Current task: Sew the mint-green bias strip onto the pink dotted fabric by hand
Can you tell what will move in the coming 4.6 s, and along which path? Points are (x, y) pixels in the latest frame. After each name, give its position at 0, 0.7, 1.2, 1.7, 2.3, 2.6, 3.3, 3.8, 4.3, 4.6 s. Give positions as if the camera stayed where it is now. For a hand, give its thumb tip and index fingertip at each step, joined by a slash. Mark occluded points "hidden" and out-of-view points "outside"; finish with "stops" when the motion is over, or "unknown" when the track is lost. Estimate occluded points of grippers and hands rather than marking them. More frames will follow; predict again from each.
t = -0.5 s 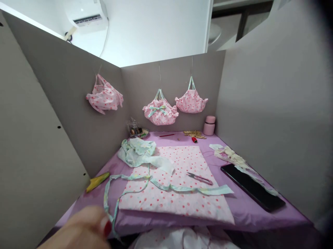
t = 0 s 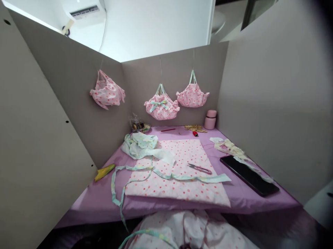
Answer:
length of red thread: hidden hidden (214, 149) (214, 149) (214, 149) (214, 147) (178, 137) (179, 132) (170, 142) (168, 141)
cream fabric scraps: (230, 148) (230, 148) (220, 143) (233, 143) (229, 145) stops

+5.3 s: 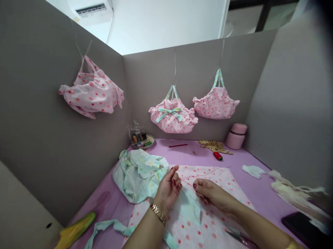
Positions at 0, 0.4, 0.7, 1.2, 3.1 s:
length of red thread: (190, 180) (193, 176) (196, 181) (210, 186) (233, 197)
sewing needle: hidden hidden (198, 172) (239, 182) (251, 184)
left hand: (174, 168)/(176, 167) (182, 172)/(185, 172) (189, 178)/(192, 179) (186, 177)/(189, 176) (141, 138)/(139, 135)
right hand: (191, 187)/(196, 191) (200, 167)/(201, 174) (200, 168)/(197, 171) (245, 175)/(241, 173) (263, 180)/(259, 177)

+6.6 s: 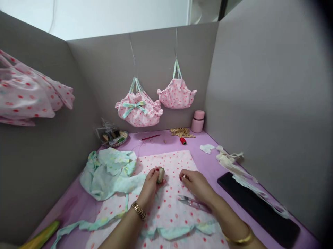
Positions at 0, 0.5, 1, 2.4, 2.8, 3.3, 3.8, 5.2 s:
pale green thread spool: (161, 175) (161, 177) (161, 177) (170, 171) (167, 172) (171, 167) (186, 172) (189, 144)
sewing needle: (182, 177) (171, 196) (167, 197) hidden hidden (173, 206) stops
left hand: (161, 169)/(163, 169) (161, 170)/(164, 171) (161, 170)/(164, 172) (165, 175)/(165, 170) (165, 176)/(167, 179) (160, 173)/(160, 175) (156, 169)/(153, 168) (169, 180)/(174, 183)
right hand: (184, 178)/(180, 182) (179, 204)/(177, 211) (174, 205)/(173, 211) (171, 178)/(166, 169) (171, 179)/(165, 171) (173, 167)/(173, 165) (182, 163)/(181, 166) (169, 173)/(169, 176)

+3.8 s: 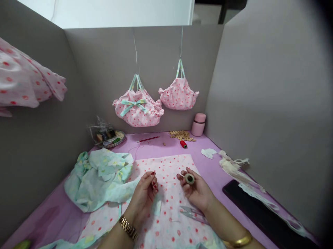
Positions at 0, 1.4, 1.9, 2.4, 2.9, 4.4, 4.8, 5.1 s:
pale green thread spool: (190, 179) (192, 147) stops
sewing needle: (175, 221) (175, 221) (175, 221) hidden hidden (173, 189) (169, 185) (170, 184)
left hand: (156, 175)/(153, 174) (172, 189)/(176, 192) (168, 185)/(172, 179) (166, 181)/(168, 185) (175, 223)/(177, 221) (178, 191)/(175, 194) (174, 186)/(172, 189) (174, 186)/(172, 188)
right hand: (184, 169)/(184, 172) (172, 180)/(171, 184) (171, 182)/(172, 190) (170, 184)/(169, 187) (179, 172)/(180, 175) (174, 183)/(173, 190) (174, 186)/(169, 188) (175, 186)/(170, 187)

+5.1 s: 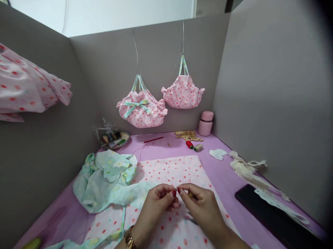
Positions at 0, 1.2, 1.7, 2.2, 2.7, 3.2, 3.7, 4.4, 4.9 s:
right hand: (180, 191)/(174, 191) (182, 193)/(178, 199) (181, 192)/(178, 198) (182, 192)/(178, 198) (182, 193)/(178, 199) (182, 194)/(179, 200) (182, 193)/(178, 199) (181, 192)/(174, 191) (180, 193)/(174, 191)

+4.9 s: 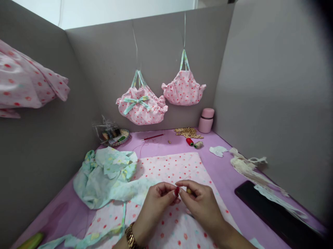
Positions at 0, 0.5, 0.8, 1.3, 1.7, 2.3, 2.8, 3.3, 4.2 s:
sewing needle: (176, 187) (175, 185) (175, 184) (174, 183) (172, 180) (175, 184) stops
left hand: (181, 190)/(180, 193) (179, 189)/(178, 191) (180, 189)/(178, 190) (179, 188)/(177, 190) (176, 185)/(174, 187) (180, 189)/(178, 191) stops

